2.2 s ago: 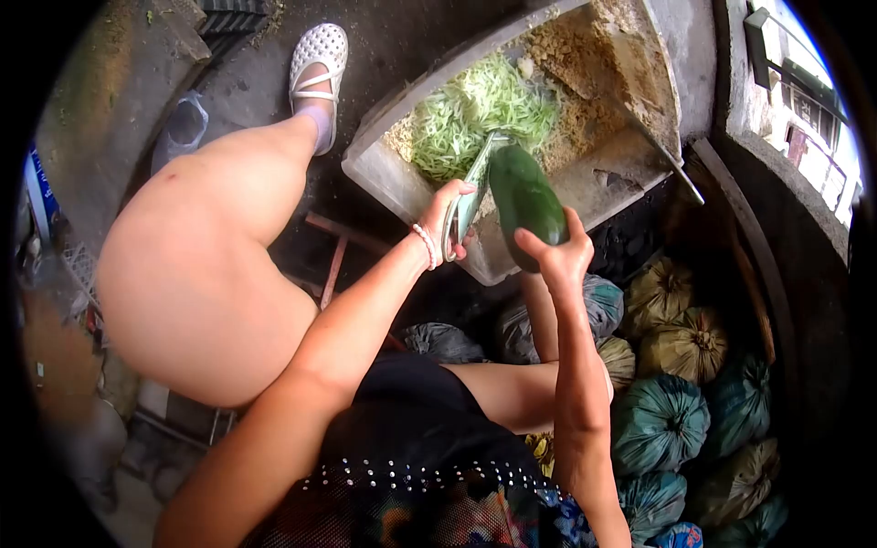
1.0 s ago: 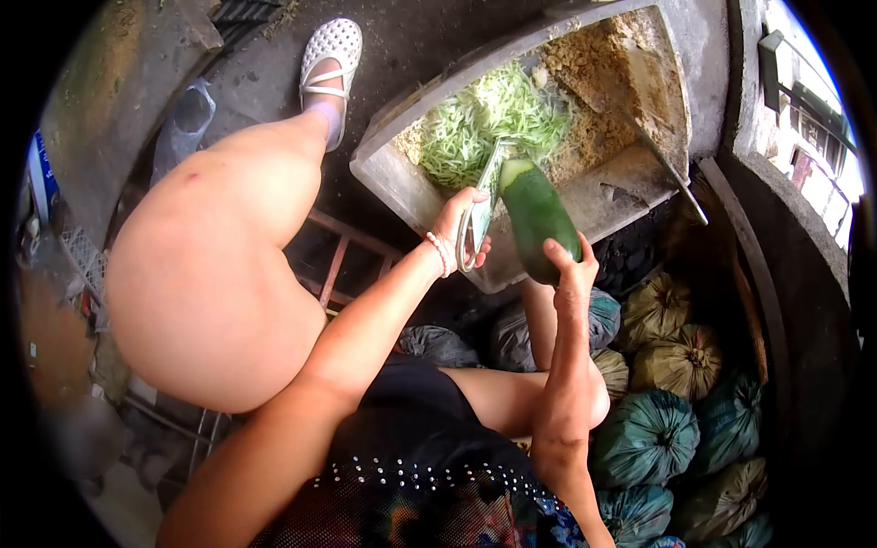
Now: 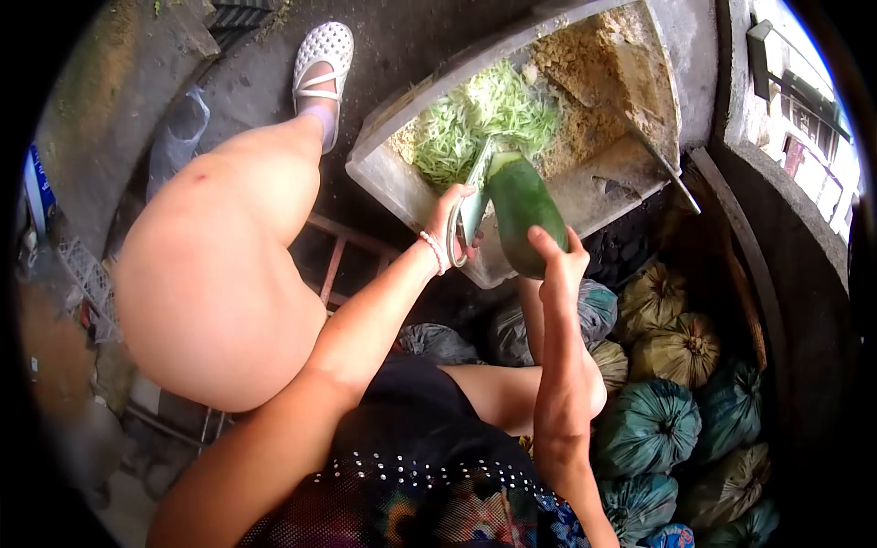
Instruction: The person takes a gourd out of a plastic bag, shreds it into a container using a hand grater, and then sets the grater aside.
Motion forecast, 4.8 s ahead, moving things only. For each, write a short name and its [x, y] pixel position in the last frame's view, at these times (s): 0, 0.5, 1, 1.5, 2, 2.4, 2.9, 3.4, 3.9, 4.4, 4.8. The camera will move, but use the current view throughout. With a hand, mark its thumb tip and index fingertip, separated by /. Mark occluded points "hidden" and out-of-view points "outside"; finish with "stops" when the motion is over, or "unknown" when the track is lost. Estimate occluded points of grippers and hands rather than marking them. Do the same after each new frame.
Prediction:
large green gourd: [526, 214] [529, 205] [536, 213] [539, 241] [541, 258] [538, 256] [553, 242] [556, 268] [540, 221] [542, 237] [541, 226]
pale green hand grater: [474, 199] [480, 195] [481, 193] [485, 198] [488, 199] [489, 199] [492, 206] [490, 195] stops
left hand: [471, 184]/[486, 208] [474, 188]/[487, 208] [479, 185]/[494, 206] [489, 189]/[499, 212] [491, 189]/[505, 214] [491, 188]/[501, 214] [505, 220]/[479, 213] [486, 185]/[499, 209] [489, 185]/[500, 207] stops
right hand: [532, 241]/[552, 228] [538, 229]/[550, 218] [544, 240]/[561, 226] [552, 278]/[573, 250] [553, 303]/[582, 264] [545, 296]/[576, 265] [564, 263]/[578, 248] [561, 315]/[590, 280] [544, 264]/[576, 235] [545, 286]/[583, 249] [541, 273]/[576, 241]

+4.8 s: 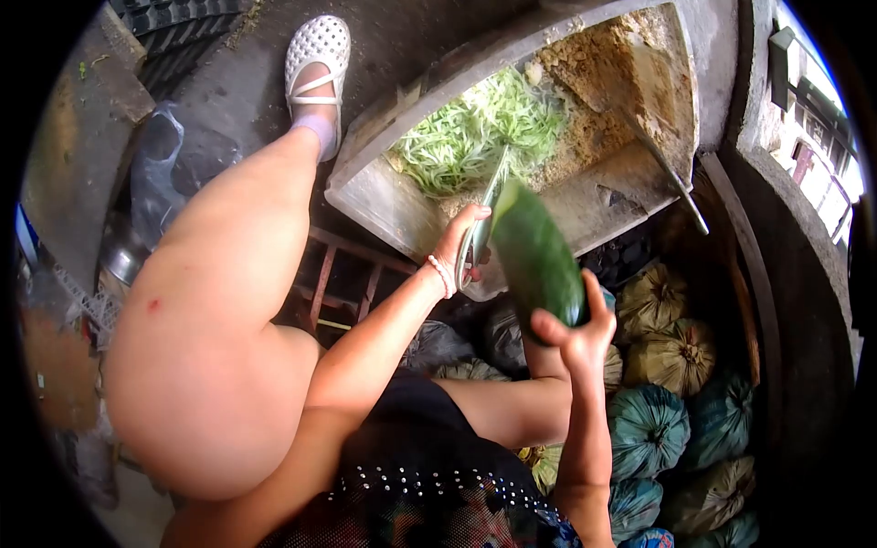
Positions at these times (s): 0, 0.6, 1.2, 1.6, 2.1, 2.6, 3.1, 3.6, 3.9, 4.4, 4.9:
large green gourd: [539, 258] [546, 222] [549, 210] [545, 262] [541, 255] [536, 279] [529, 285] [546, 299] [555, 244] [544, 255] [535, 274]
right hand: [534, 312]/[575, 271] [587, 246]/[562, 239] [546, 254]/[593, 224] [546, 314]/[586, 285] [537, 311]/[578, 280] [532, 332]/[580, 296] [530, 337]/[573, 299] [538, 347]/[586, 283] [537, 291]/[576, 265] [539, 301]/[577, 270] [535, 324]/[575, 286]

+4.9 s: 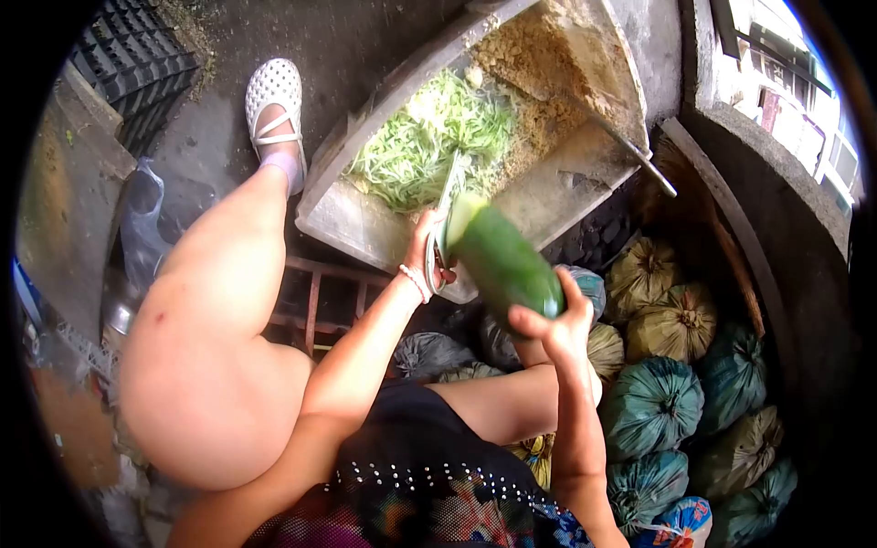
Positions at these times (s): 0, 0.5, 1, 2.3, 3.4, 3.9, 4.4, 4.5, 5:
large green gourd: [504, 260] [501, 271] [515, 233] [516, 239] [498, 209] [496, 222] [495, 224] [482, 264] [484, 272]
pale green hand grater: [443, 216] [441, 212] [455, 232] [449, 224] [441, 215] [440, 214] stops
left hand: [440, 208]/[460, 228] [438, 206]/[464, 223] [471, 237]/[470, 257] [444, 218]/[456, 243] [431, 207]/[451, 228] [432, 202]/[454, 221] [431, 201]/[452, 218] [430, 199]/[454, 216] [432, 198]/[460, 213]
right hand: [511, 307]/[547, 266] [513, 323]/[550, 267] [530, 245]/[533, 240] [526, 267]/[553, 251] [494, 242]/[543, 214] [492, 270]/[533, 226] [491, 269]/[531, 223] [491, 318]/[532, 255] [493, 320]/[532, 255]

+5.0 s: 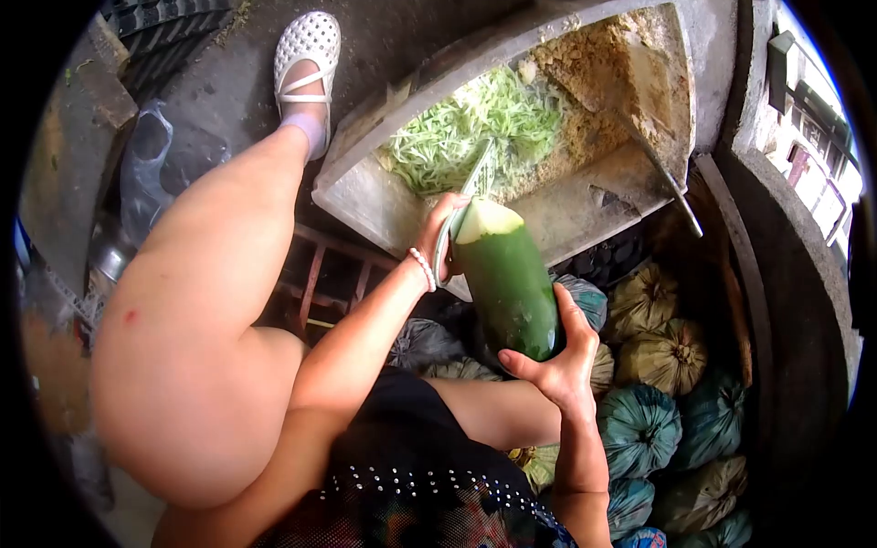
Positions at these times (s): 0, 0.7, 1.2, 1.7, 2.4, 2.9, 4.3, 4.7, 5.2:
large green gourd: [507, 282] [528, 209] [522, 235] [514, 253] [539, 212] [550, 191] [519, 275] [523, 249] [511, 282]
right hand: [508, 335]/[559, 273] [522, 252]/[565, 209] [519, 284]/[562, 239] [517, 306]/[559, 251] [586, 227]/[559, 218] [531, 225]/[588, 208] [513, 317]/[566, 283] [522, 287]/[567, 265] [512, 323]/[557, 290]

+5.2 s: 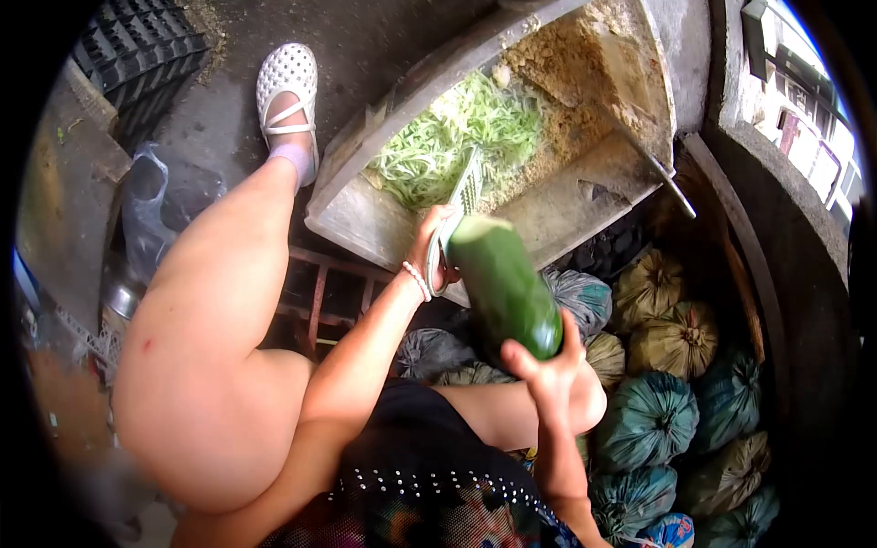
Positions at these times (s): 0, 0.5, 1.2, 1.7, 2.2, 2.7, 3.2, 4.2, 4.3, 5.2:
large green gourd: [504, 288] [501, 291] [508, 204] [524, 171] [525, 187] [496, 241] [502, 228] [516, 197] [521, 201] [502, 126]
left hand: [451, 203]/[474, 221] [449, 203]/[475, 220] [448, 207]/[470, 223] [449, 204]/[465, 227] [442, 201]/[460, 220] [440, 204]/[458, 223] [439, 202]/[457, 220] [440, 202]/[461, 223] [441, 201]/[461, 220] [461, 207]/[467, 233]
right hand: [508, 328]/[551, 290] [503, 324]/[552, 285] [481, 247]/[557, 202] [482, 201]/[552, 193] [511, 195]/[548, 181] [502, 259]/[516, 218] [506, 236]/[514, 202] [551, 185]/[522, 180] [558, 195]/[523, 184] [507, 152]/[532, 93]

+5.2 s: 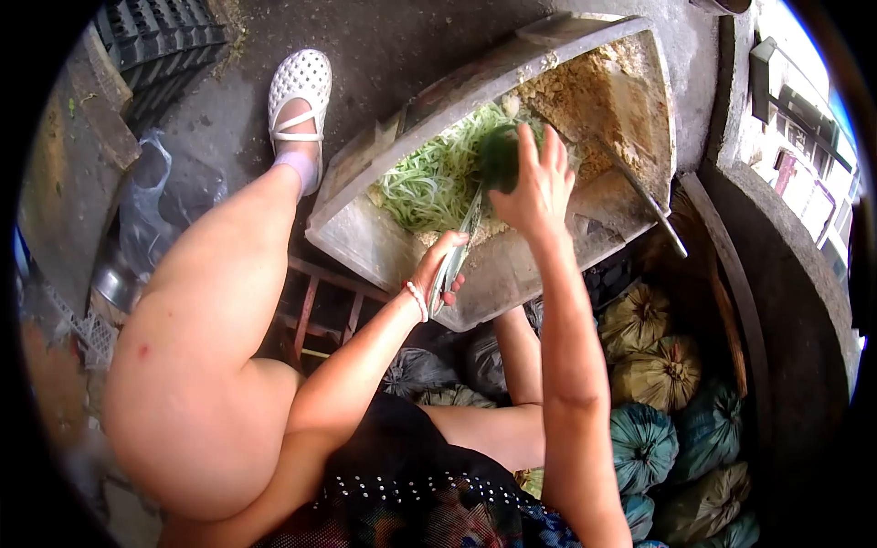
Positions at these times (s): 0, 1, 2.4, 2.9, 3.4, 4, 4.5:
large green gourd: [508, 158] [513, 189] [491, 294] [484, 295] [487, 266] [494, 239] [497, 261]
right hand: [510, 183]/[540, 128] [547, 189]/[512, 156] [490, 348]/[533, 284] [487, 342]/[525, 280] [481, 321]/[525, 262] [484, 293]/[526, 240] [492, 312]/[527, 256]

